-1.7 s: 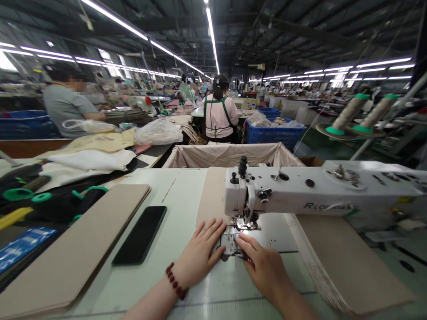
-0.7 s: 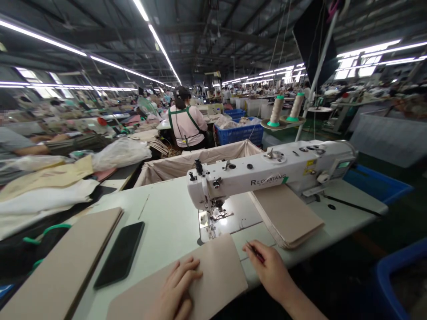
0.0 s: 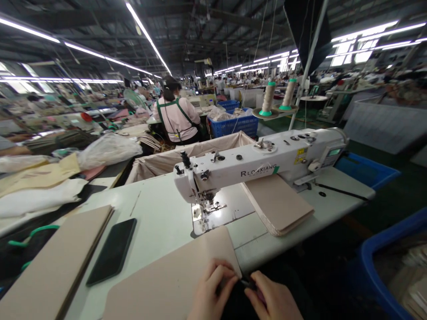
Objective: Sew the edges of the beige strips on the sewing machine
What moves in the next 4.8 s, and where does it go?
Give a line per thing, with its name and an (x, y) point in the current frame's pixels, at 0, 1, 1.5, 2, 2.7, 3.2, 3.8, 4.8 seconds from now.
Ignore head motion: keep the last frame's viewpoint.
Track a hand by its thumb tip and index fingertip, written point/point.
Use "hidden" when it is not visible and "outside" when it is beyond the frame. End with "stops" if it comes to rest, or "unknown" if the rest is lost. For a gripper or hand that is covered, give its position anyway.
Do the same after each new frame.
beige fabric strip: (170, 280) (26, 287) (49, 277) (36, 274) stops
beige fabric strip: (277, 200) (277, 200) (239, 226) (194, 257) (193, 252) (192, 249) (187, 245) (186, 223)
small thread snips: (250, 286) hidden hidden hidden (211, 232) stops
left hand: (236, 277)/(237, 282) (30, 267)/(36, 262) (43, 249)/(28, 256) (196, 275)/(198, 250) (186, 252)/(190, 228) (185, 251)/(189, 228) (186, 253)/(192, 231) unknown

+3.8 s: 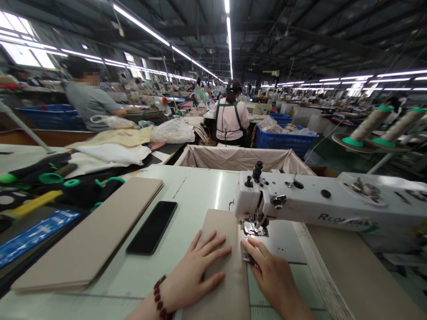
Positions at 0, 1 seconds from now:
beige fabric strip: (222, 262) (224, 234)

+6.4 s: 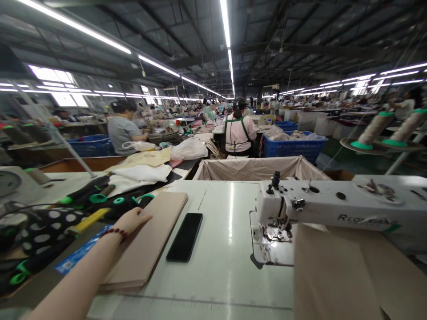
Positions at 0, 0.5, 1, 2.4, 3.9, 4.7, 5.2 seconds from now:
beige fabric strip: hidden (258, 283) (256, 278) (253, 268) (248, 229) (244, 208) (245, 206)
left hand: (151, 206)/(143, 215) (258, 313)/(264, 282) (245, 277)/(258, 258) (248, 276)/(258, 257) (252, 279)/(260, 256) (259, 254)/(261, 233) (260, 251)/(261, 230)

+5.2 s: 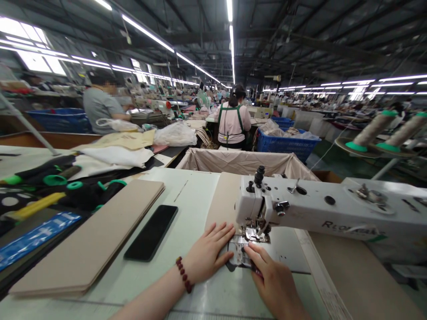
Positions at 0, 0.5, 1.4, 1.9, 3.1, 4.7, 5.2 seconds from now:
beige fabric strip: (224, 203) (224, 202) (224, 205) (201, 288) (194, 315) (100, 230) (100, 232)
beige fabric strip: (360, 277) (360, 277) (360, 277) (360, 277) (360, 277) (360, 277) (281, 284)
small thread snips: (254, 268) (253, 268) (254, 269) outside outside hidden hidden
left hand: (234, 254)/(238, 230) (232, 254)/(238, 231) (232, 253)/(232, 222) (186, 313)/(208, 279) outside (111, 207)/(100, 210) (166, 242)/(173, 226)
right hand: (263, 271)/(245, 248) (263, 272)/(245, 247) (261, 271)/(245, 249) (287, 319)/(273, 297) outside unknown

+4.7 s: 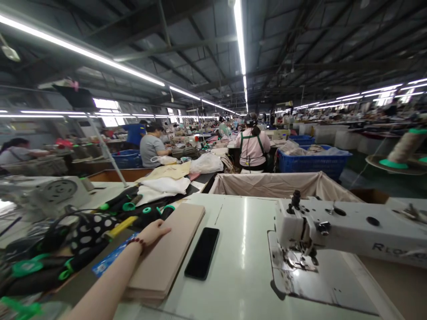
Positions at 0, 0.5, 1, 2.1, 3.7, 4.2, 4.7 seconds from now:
beige fabric strip: (400, 292) (327, 302) (268, 310) (279, 301) (266, 269) (265, 258) (265, 249)
left hand: (176, 226)/(170, 228) (225, 256)/(228, 243) outside outside/(289, 280) (277, 306)/(285, 280) unknown

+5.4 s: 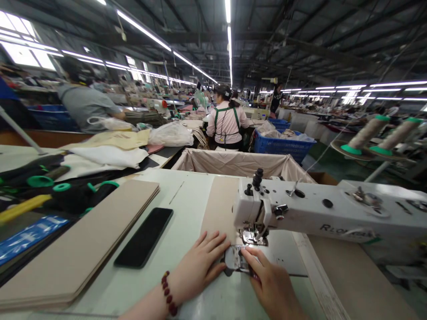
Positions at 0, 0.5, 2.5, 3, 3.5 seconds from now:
beige fabric strip: (222, 209) (222, 208) hidden hidden outside

